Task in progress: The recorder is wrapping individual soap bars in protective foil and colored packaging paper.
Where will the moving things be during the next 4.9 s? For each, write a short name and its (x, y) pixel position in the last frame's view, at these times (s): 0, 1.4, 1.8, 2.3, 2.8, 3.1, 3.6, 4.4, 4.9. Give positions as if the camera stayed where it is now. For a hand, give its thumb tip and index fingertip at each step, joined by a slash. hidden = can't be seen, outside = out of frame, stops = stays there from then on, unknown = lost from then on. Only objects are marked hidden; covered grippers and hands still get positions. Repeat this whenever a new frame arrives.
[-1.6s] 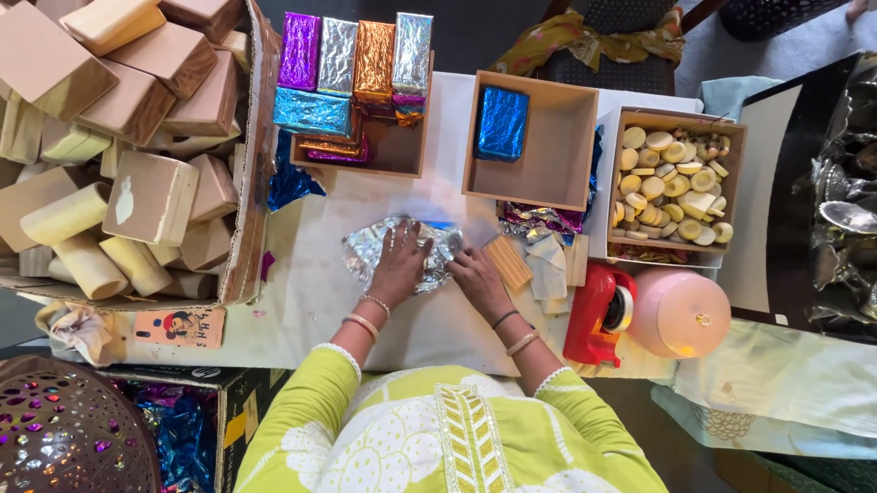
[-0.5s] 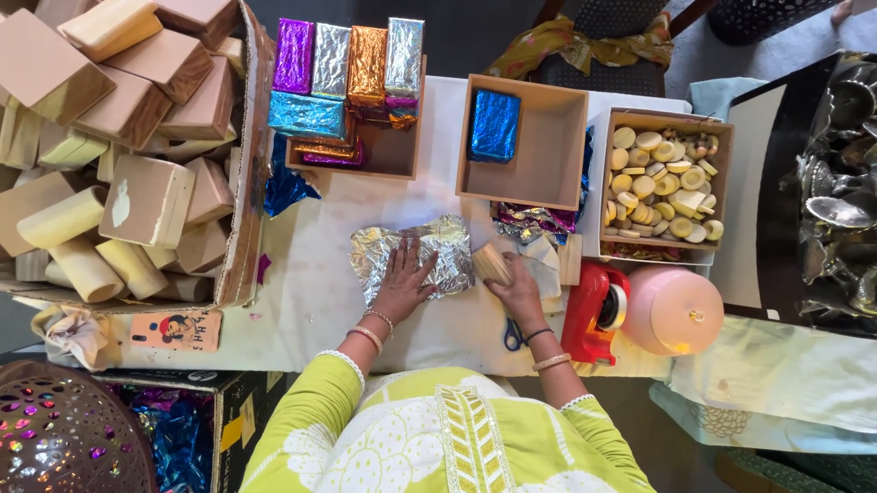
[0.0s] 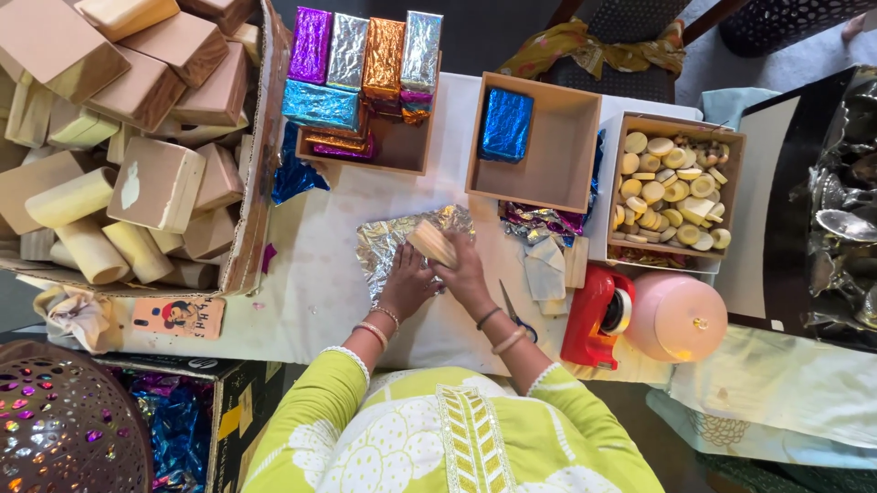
blue and silver foil sheet: (411, 246) (407, 271) (417, 275) (422, 263) (421, 275) (423, 278) (422, 276) (423, 255) (427, 251)
ridged tan soap bar: (433, 244) (424, 262) (424, 262) (423, 266) (419, 270) (421, 266) (420, 261) (423, 254) hidden
left hand: (440, 286)/(436, 266) (401, 269)/(412, 241) (396, 267)/(419, 241) (380, 262)/(392, 234) (392, 286)/(388, 249) (394, 286)/(389, 248) (394, 287)/(390, 245) (395, 272)/(392, 263) (397, 245)/(385, 246)
right hand: (433, 262)/(445, 235) (439, 283)/(451, 251) (466, 250)/(468, 231) (433, 273)/(433, 258) (435, 280)/(436, 251) (435, 277)/(438, 248) (433, 280)/(435, 250) (453, 269)/(458, 254) (451, 248)/(459, 237)

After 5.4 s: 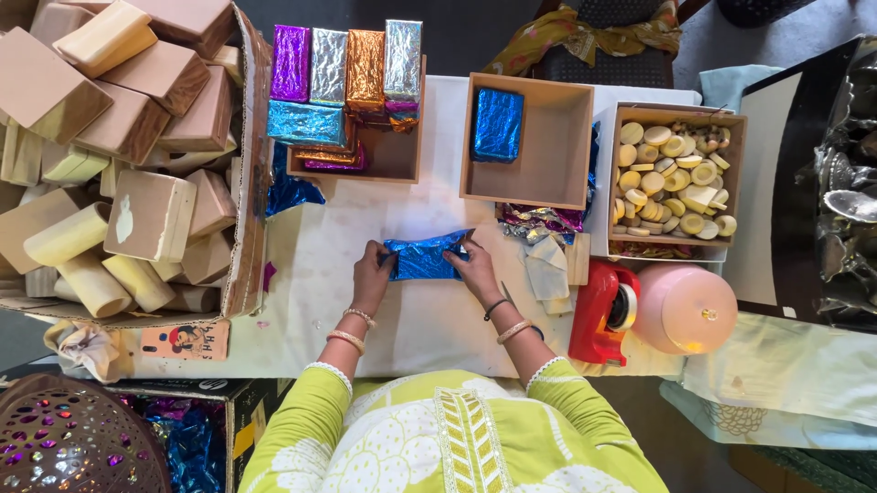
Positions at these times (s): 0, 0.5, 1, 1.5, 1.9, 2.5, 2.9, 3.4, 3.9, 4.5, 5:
left hand: (393, 256)/(385, 254) (418, 279)/(425, 253) (418, 282)/(427, 245) (417, 280)/(427, 246) (415, 280)/(425, 244) (416, 282)/(421, 258) (417, 281)/(423, 248) (389, 257)/(400, 230) (377, 269)/(384, 265) (402, 284)/(416, 264) (406, 282)/(413, 272)
right hand: (444, 253)/(449, 241) (444, 252)/(450, 246) (459, 244)/(461, 246) (450, 227)/(449, 213) (440, 243)/(442, 239) (438, 265)/(439, 264) (444, 273)/(440, 270) (441, 278)/(436, 267) (440, 278)/(437, 268) (441, 278)/(439, 270) (456, 278)/(451, 270)

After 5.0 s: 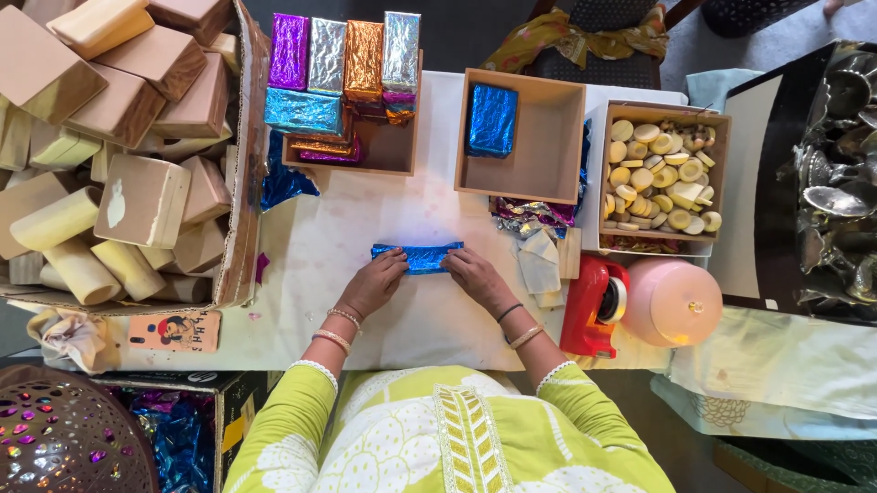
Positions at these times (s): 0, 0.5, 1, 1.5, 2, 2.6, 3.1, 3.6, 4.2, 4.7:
right hand: (450, 271)/(445, 264) (460, 267)/(455, 262) (462, 262)/(458, 258) (456, 258)/(468, 247) (456, 264)/(454, 256) (457, 263)/(456, 251) (457, 262)/(456, 251) (454, 264)/(456, 256) (456, 271)/(458, 268) (455, 284)/(456, 276)

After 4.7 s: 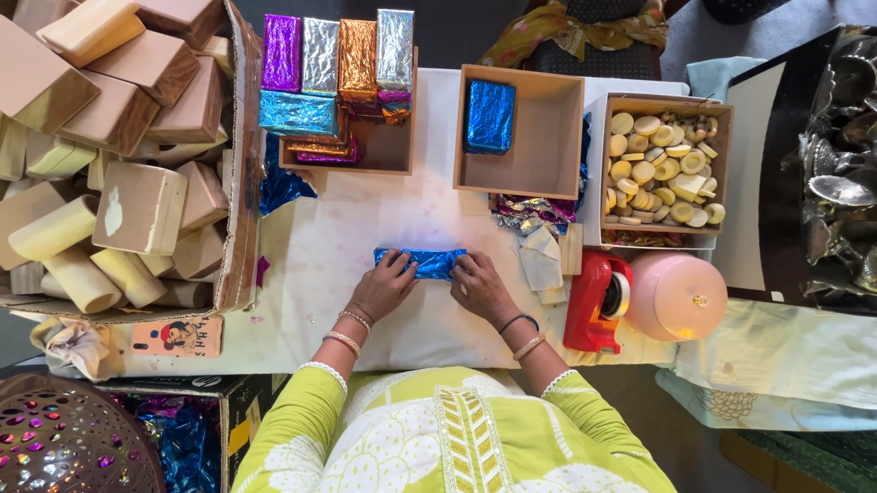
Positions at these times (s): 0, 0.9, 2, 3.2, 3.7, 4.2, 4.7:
left hand: (413, 280)/(413, 266) (410, 278)/(409, 266) (383, 273)/(385, 262) (389, 285)/(390, 274) (399, 283)/(409, 263) (398, 282)/(406, 265) (400, 277)/(416, 260)
right hand: (454, 282)/(454, 274) (446, 278)/(427, 260) (444, 279)/(420, 260) (444, 277)/(420, 260) (445, 278)/(427, 262) (448, 274)/(437, 270) (463, 277)/(453, 269)

